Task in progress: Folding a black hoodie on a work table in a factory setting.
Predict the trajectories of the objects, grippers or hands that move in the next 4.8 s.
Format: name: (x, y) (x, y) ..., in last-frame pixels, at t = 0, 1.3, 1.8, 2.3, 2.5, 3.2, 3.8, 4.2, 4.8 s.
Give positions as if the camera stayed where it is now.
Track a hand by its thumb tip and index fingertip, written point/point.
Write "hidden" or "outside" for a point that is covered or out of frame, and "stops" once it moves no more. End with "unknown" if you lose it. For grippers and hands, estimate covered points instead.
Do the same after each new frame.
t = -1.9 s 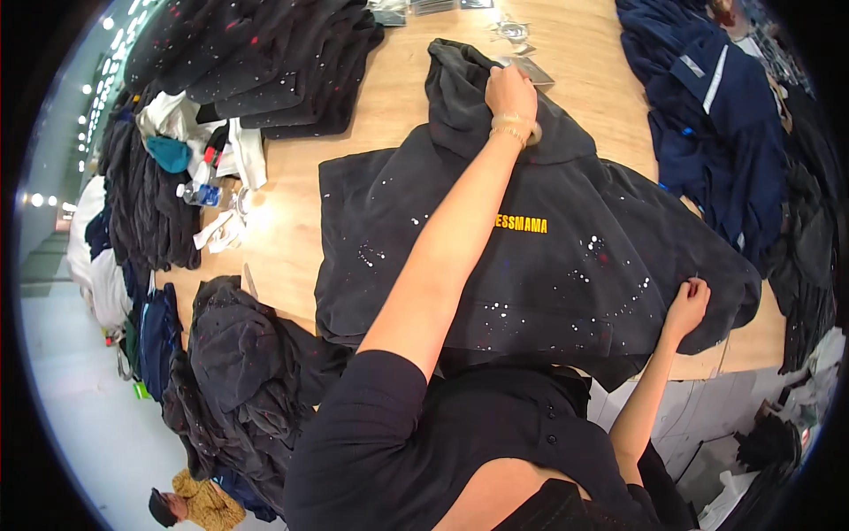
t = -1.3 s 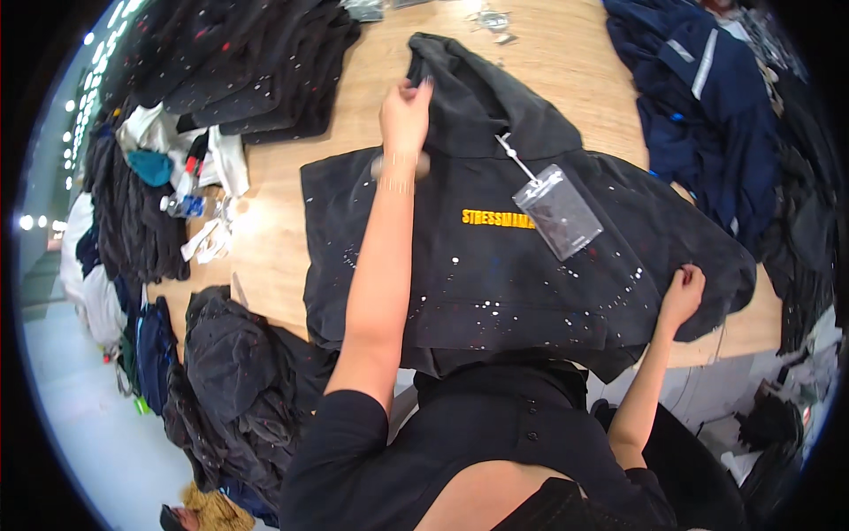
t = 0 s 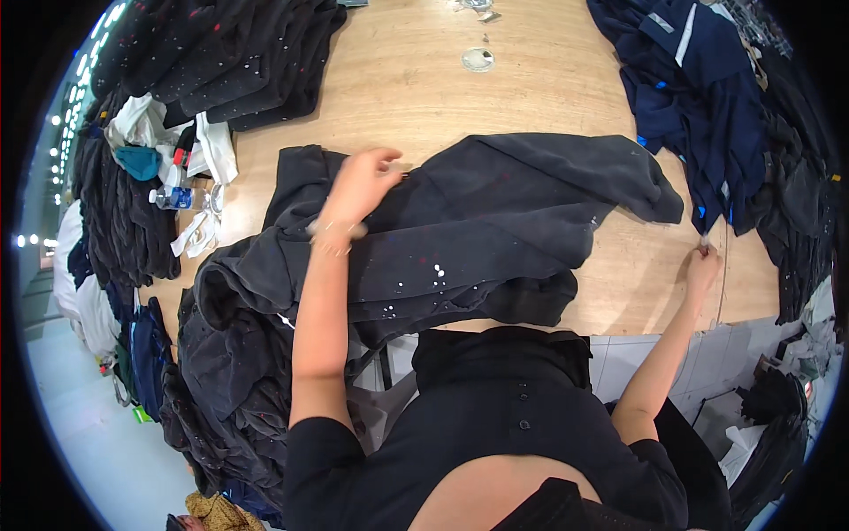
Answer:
black paint-splattered hoodie: (444, 239) (458, 186) (464, 163) (464, 181) (455, 172) (444, 445) (675, 498) (523, 200) (526, 225)
left hand: (392, 172)/(389, 154) (295, 210)/(294, 199) (308, 210)/(312, 203) (324, 194)/(329, 191) (248, 132)/(253, 128) (78, 330)/(75, 312) (83, 312)/(70, 285) (471, 177)/(458, 129) (451, 196)/(443, 159)
right hand: (697, 249)/(703, 243) (651, 221)/(648, 209) (636, 214)/(634, 214) (643, 205)/(638, 196) (753, 153)/(749, 131) (820, 236)/(804, 200) unknown

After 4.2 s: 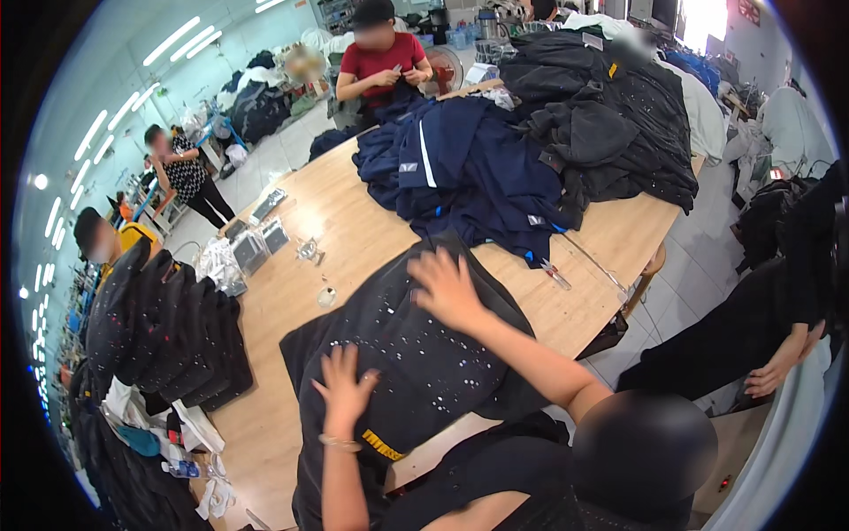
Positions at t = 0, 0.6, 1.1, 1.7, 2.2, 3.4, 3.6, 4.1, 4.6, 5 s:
black paint-splattered hoodie: (405, 365) (425, 380) (419, 382) (430, 388) (414, 394) (421, 393) (407, 388) (279, 248) (388, 345) (397, 351)
left hand: (366, 374)/(340, 349) (365, 393)/(345, 373) (325, 422)/(300, 407) (308, 458)/(311, 462) (305, 457)/(314, 459) (292, 483)/(292, 478) (243, 481)/(239, 472) (56, 310)/(59, 301) (318, 478)/(321, 477) (327, 481)/(328, 486)
right hand: (428, 295)/(429, 269) (453, 333)/(450, 308) (485, 305)/(491, 284) (517, 291)/(520, 287) (508, 288)/(519, 289) (518, 290)/(523, 292) (529, 252)/(530, 240) outside (546, 285)/(538, 269) (533, 282)/(542, 289)

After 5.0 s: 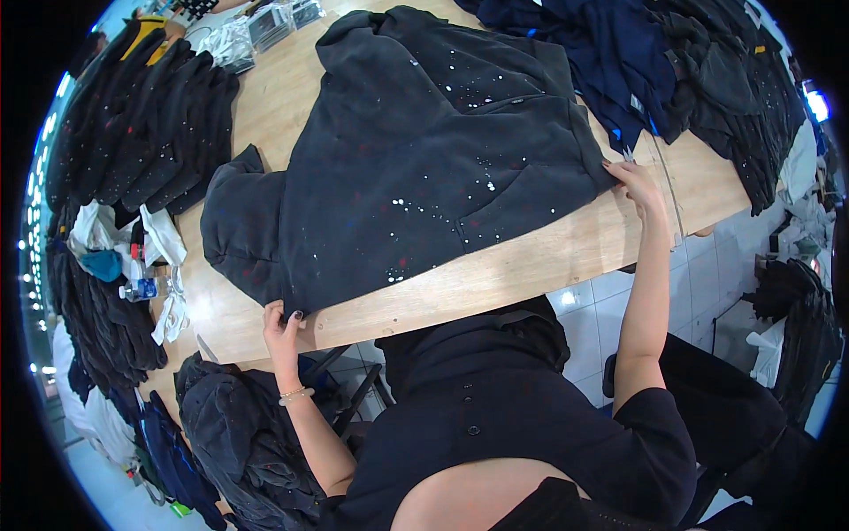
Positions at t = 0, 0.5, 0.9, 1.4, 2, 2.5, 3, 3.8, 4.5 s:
black paint-splattered hoodie: (418, 166) (430, 189) (420, 189) (394, 208) (402, 206) (387, 198) (389, 203) (420, 203) (415, 195)
left hand: (289, 310)/(289, 315) (294, 320)/(290, 332) (234, 294)/(225, 293) (221, 305)/(197, 320) (298, 301)/(296, 307) (317, 286)/(304, 263) (329, 294)/(290, 262) (303, 304)/(326, 292) (296, 317)/(312, 310)
right hand: (606, 162)/(609, 174) (642, 201)/(643, 204) (629, 174)/(631, 175) (544, 181)/(548, 178) (610, 131)/(613, 131) (390, 4)/(400, 1) outside (646, 192)/(657, 174) (434, 159)/(430, 142)

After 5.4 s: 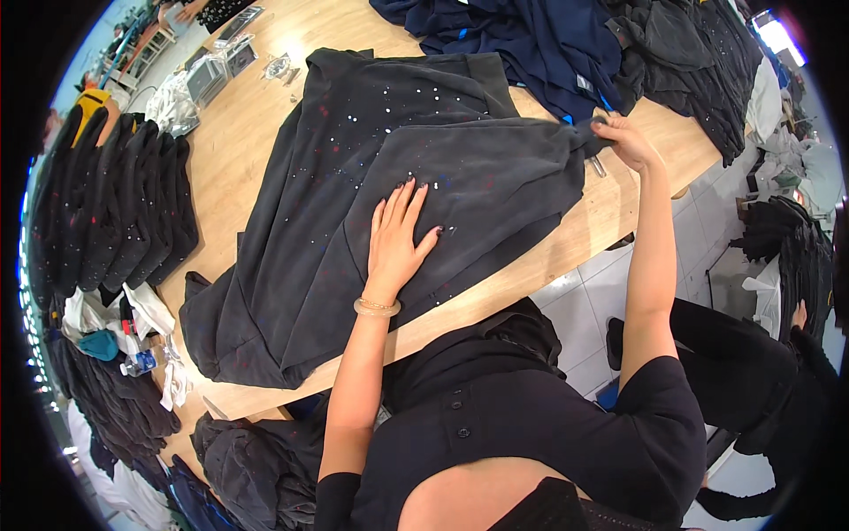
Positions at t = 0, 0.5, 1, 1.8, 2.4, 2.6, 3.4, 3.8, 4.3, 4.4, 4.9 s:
black paint-splattered hoodie: (391, 212) (396, 208) (376, 211) (339, 243) (349, 251) (352, 244) (380, 209) (347, 219) (361, 237) (358, 234) (365, 246)
left hand: (435, 230)/(421, 186) (452, 255)/(427, 191) (435, 279)/(432, 245) (384, 222)/(360, 198) (318, 233)/(313, 217) (379, 177)/(363, 154) (289, 134)/(286, 140) (228, 306)/(228, 290) (302, 145)/(261, 140) (292, 140)/(270, 137) (245, 464)/(226, 452)
right hand: (594, 127)/(591, 132) (620, 121)/(612, 122) (551, 178)/(555, 157) (504, 234)/(474, 210) (451, 281)/(421, 272) (455, 292)/(428, 281) (451, 73)/(434, 57) (539, 139)/(522, 133) (527, 152)/(539, 168) (532, 150)/(538, 165) (541, 141)/(540, 142)

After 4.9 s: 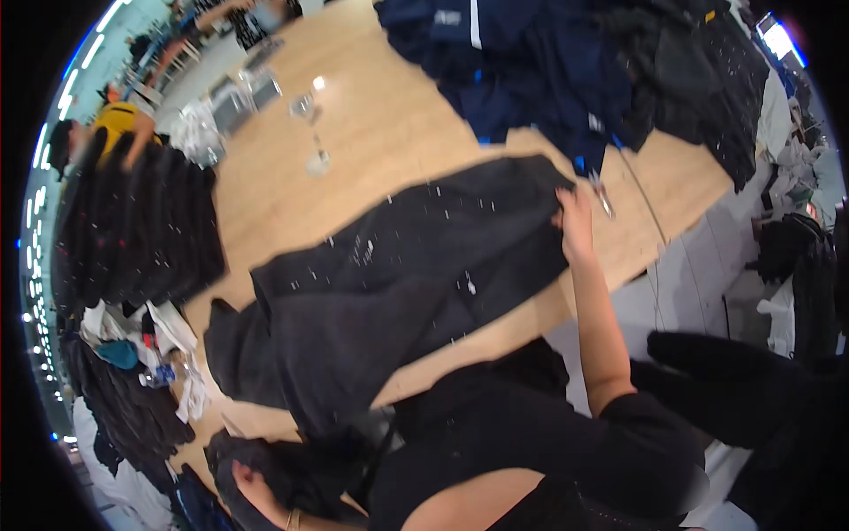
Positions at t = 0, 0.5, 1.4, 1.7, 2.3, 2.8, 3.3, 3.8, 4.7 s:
black paint-splattered hoodie: (391, 285) (409, 283) (385, 301) (381, 305) (381, 304) (384, 293) (363, 296) (375, 295) (380, 291)
left hand: (255, 474)/(237, 460) (416, 301)/(423, 286) (449, 340)/(459, 316) (336, 357)/(333, 350) (283, 295)/(279, 283) (277, 279)/(276, 267) (272, 267)/(269, 260) (277, 276)/(275, 260) (274, 301)/(268, 277)
right hand: (559, 189)/(558, 190) (583, 190)/(575, 183) (535, 196)/(544, 152) (512, 208)/(515, 178) (525, 201)/(527, 173) (458, 197)/(462, 180) (347, 381)/(348, 374) (307, 329)/(293, 296) (479, 201)/(472, 171)

